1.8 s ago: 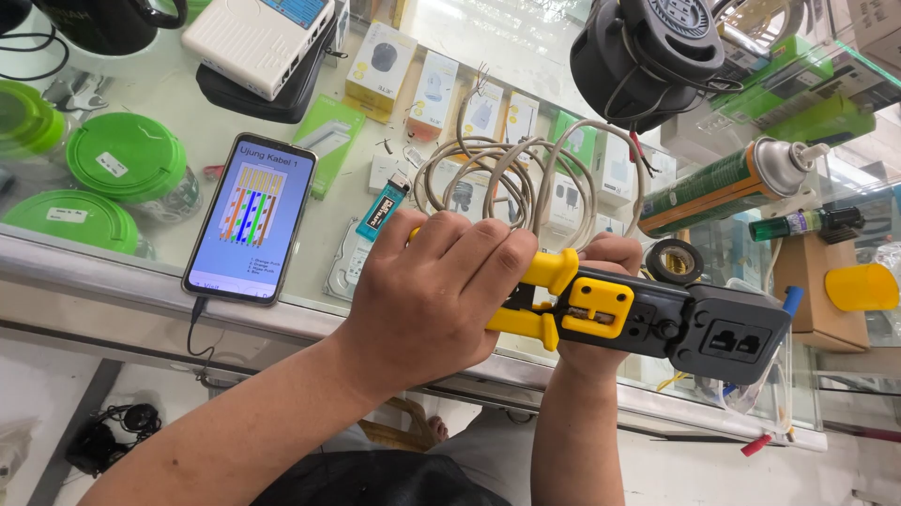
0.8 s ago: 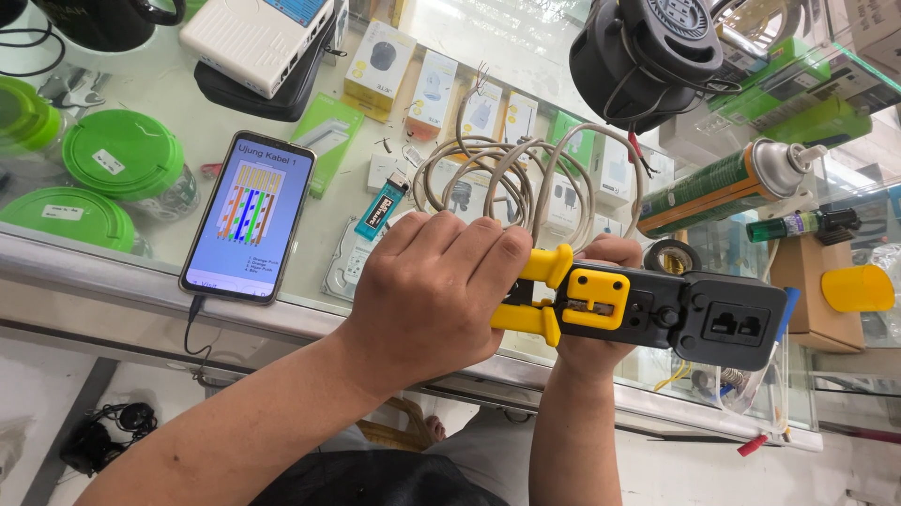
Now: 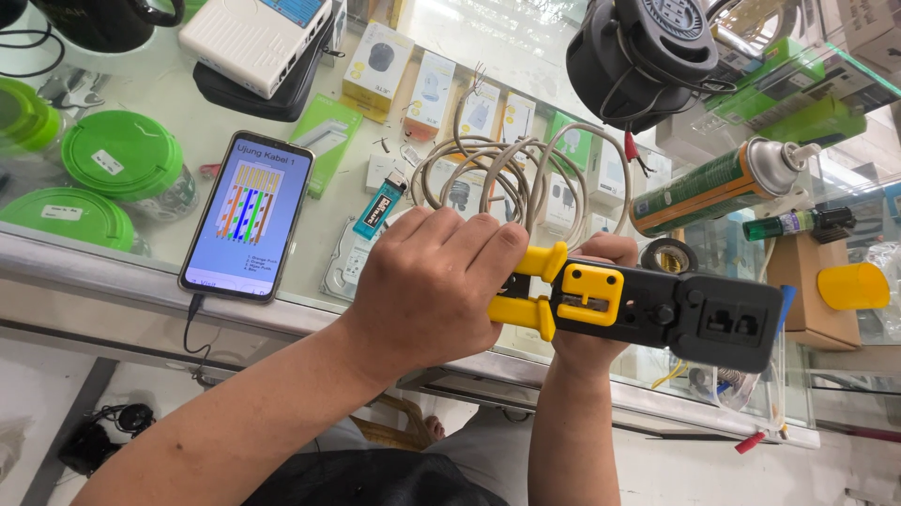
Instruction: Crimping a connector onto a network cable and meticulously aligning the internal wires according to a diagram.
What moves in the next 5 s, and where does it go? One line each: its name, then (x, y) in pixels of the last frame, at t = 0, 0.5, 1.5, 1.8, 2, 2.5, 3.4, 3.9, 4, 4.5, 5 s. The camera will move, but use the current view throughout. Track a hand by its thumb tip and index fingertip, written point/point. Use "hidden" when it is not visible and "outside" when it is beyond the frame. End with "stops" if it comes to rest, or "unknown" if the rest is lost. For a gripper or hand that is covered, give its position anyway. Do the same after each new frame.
yellow and black crimping tool: (584, 295) (568, 208) (428, 47) (400, 32) (402, 34) (414, 48) (418, 64) stops
coiled gray network cable: (507, 188) (491, 170) (517, 211) (531, 213) (544, 217) (556, 219) (557, 220) (578, 237) (583, 227) (566, 162) (576, 162)
left hand: (488, 261)/(507, 243) (490, 264)/(498, 181) (448, 95)/(376, 30) (421, 66)/(350, 22) (425, 69)/(359, 28) (423, 77)/(365, 32) (441, 98)/(368, 52) (615, 203)/(613, 181) (618, 198)/(624, 179) (597, 225)/(605, 214) (598, 237)/(606, 197)
right hand: (572, 268)/(572, 273) (568, 245)/(560, 259) (601, 234)/(594, 235) (613, 233)/(608, 236) (605, 239)/(599, 244) (606, 237)/(599, 247) (577, 250)/(580, 251) (580, 210)/(662, 195) (581, 197)/(665, 195) (562, 238)/(647, 245) (570, 238)/(668, 199)

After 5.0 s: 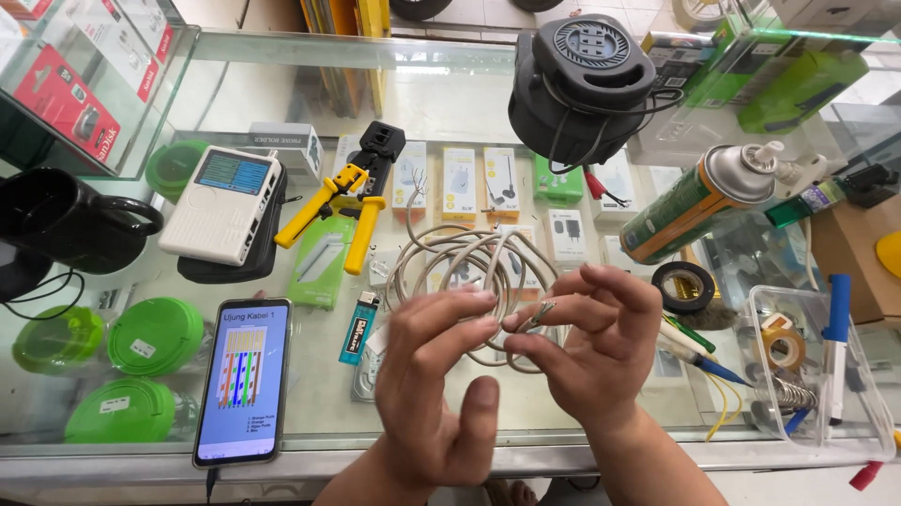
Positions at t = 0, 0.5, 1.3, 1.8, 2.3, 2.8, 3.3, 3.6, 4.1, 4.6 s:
coiled gray network cable: (472, 284) (467, 286) (480, 274) (484, 272) (482, 274) (471, 285) (473, 291) (472, 295) (493, 307) (502, 316)
left hand: (483, 383)/(491, 329) (521, 337)/(519, 303) (531, 338)/(534, 315) (531, 336)/(535, 313) (534, 335)/(535, 328) (525, 329)/(521, 329) (524, 327)/(522, 317) (518, 318)/(518, 313) (482, 306)/(484, 298) (420, 298)/(412, 296)
right hand: (511, 339)/(592, 279) (521, 313)/(570, 254) (554, 324)/(551, 302) (554, 321)/(556, 309) (555, 321)/(557, 320) (526, 312)/(532, 320) (536, 293)/(542, 304) (529, 287)/(529, 291) (823, 375)/(794, 341) (736, 412)/(732, 398)

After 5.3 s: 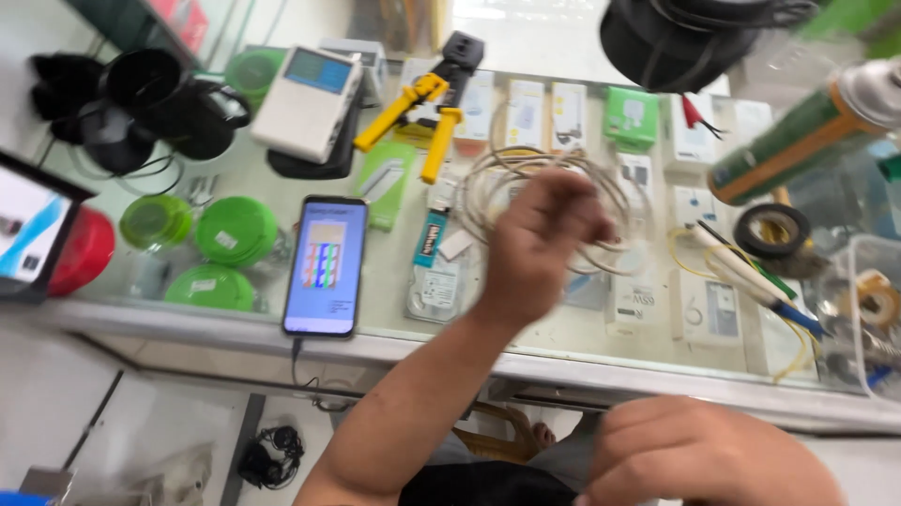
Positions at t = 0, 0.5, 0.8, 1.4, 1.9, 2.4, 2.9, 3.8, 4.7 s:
coiled gray network cable: (542, 204) (580, 190) (555, 187) (530, 198) (626, 207) (618, 174) (613, 172) (624, 150) (599, 163)
clear RJ45 connector: hidden hidden hidden hidden (656, 132) (654, 159) (659, 160) hidden hidden
left hand: (591, 207)/(589, 195) (668, 245)/(658, 229) (631, 214)/(622, 206) (605, 218)/(609, 209) (620, 175)/(614, 180) (631, 194)/(625, 192) (633, 196)/(626, 195) (633, 209)/(637, 201) (625, 212)/(622, 214)
right hand: outside (458, 195)/(453, 204) (453, 188)/(453, 184) (506, 107)/(491, 78) (670, 126)/(667, 113) (667, 166)/(659, 132) (676, 167)/(667, 131) (645, 221)/(659, 189) (647, 196)/(647, 198)

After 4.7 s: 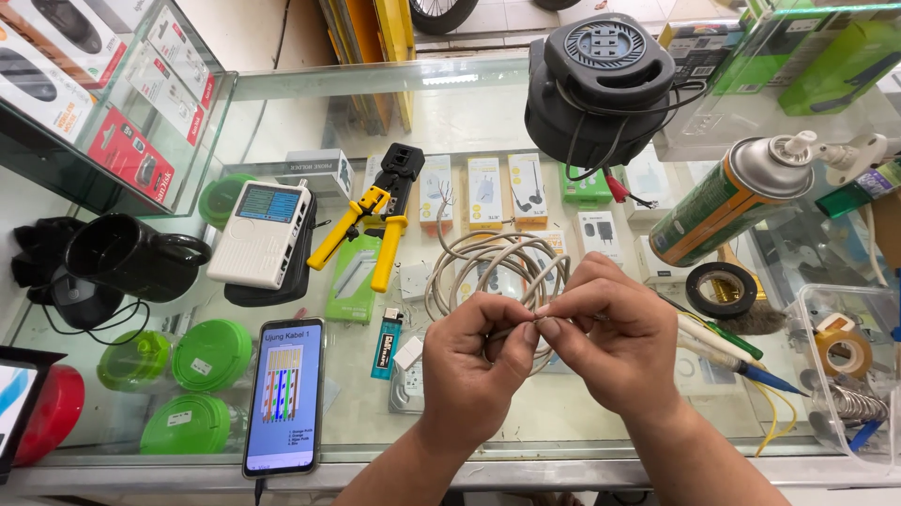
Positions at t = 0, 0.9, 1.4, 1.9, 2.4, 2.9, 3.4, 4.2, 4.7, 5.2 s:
left hand: (531, 328)/(530, 329) (515, 318)/(514, 322) (528, 312)/(529, 311) (526, 307)/(526, 300) (509, 314)/(512, 318) (507, 312)/(508, 318) (507, 312)/(508, 315) (519, 314)/(518, 318) (513, 314)/(514, 316) (498, 306)/(499, 308)
right hand: (541, 318)/(544, 317) (527, 315)/(528, 307) (540, 298)/(538, 304) (537, 299)/(538, 303) (577, 283)/(556, 283) (527, 310)/(521, 301) (527, 310)/(525, 302) (542, 303)/(530, 300) (551, 296)/(530, 294) (545, 300)/(524, 293)

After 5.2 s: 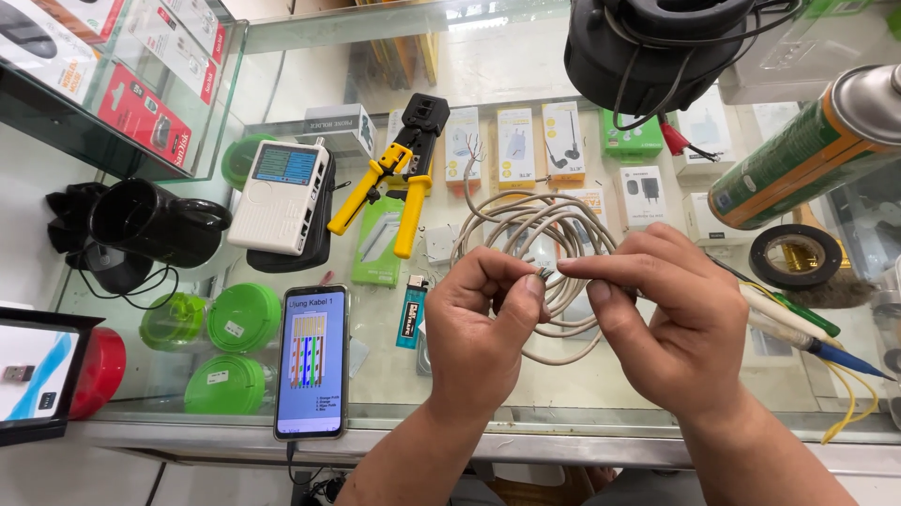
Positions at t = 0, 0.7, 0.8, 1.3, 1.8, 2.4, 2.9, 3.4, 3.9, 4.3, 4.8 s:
clear RJ45 connector: hidden hidden hidden hidden hidden (589, 239) (568, 260) (563, 265) (568, 255) (573, 257) (579, 264)
left hand: (533, 280)/(535, 283) (539, 282)/(541, 281) (539, 282)/(541, 281) (543, 281)/(543, 281) (542, 283)/(544, 283) (541, 285)/(543, 288) (538, 281)/(541, 286) (544, 280)/(542, 288) (551, 274)/(553, 267) (558, 277)/(534, 267) (566, 286)/(534, 286)
right hand: (592, 276)/(565, 267) (590, 277)/(564, 268) (589, 278)/(563, 265) (587, 279)/(560, 269) (592, 276)/(566, 267) (598, 243)/(585, 208) (578, 267)/(575, 237) (567, 272)/(565, 246) (578, 263)/(572, 237) (586, 261)/(572, 233) (596, 264)/(580, 239)

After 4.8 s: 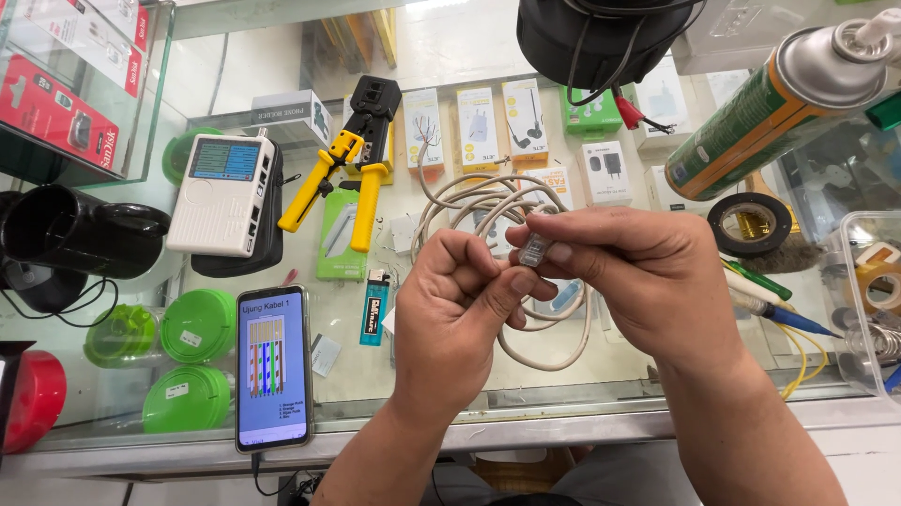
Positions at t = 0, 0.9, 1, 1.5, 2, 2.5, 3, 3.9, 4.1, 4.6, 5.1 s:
clear RJ45 connector: (534, 250) (533, 252) (535, 253) (534, 256) (535, 255) (549, 247) (553, 254) (554, 259) (559, 254) (555, 256) (552, 257)
left hand: (522, 274)/(490, 276) (525, 277)/(490, 278) (525, 276)/(492, 280) (526, 279)/(491, 279) (538, 291)/(492, 280) (531, 291)/(492, 288) (533, 300)/(491, 298) stops
right hand: (551, 249)/(533, 224) (547, 251)/(533, 229) (550, 250)/(535, 232) (548, 255)/(532, 230) (549, 250)/(534, 229) (565, 255)/(551, 216) (565, 263)/(546, 208) (566, 272)/(551, 229) (573, 267)/(556, 220) (566, 269)/(551, 229) (564, 270)/(549, 229)

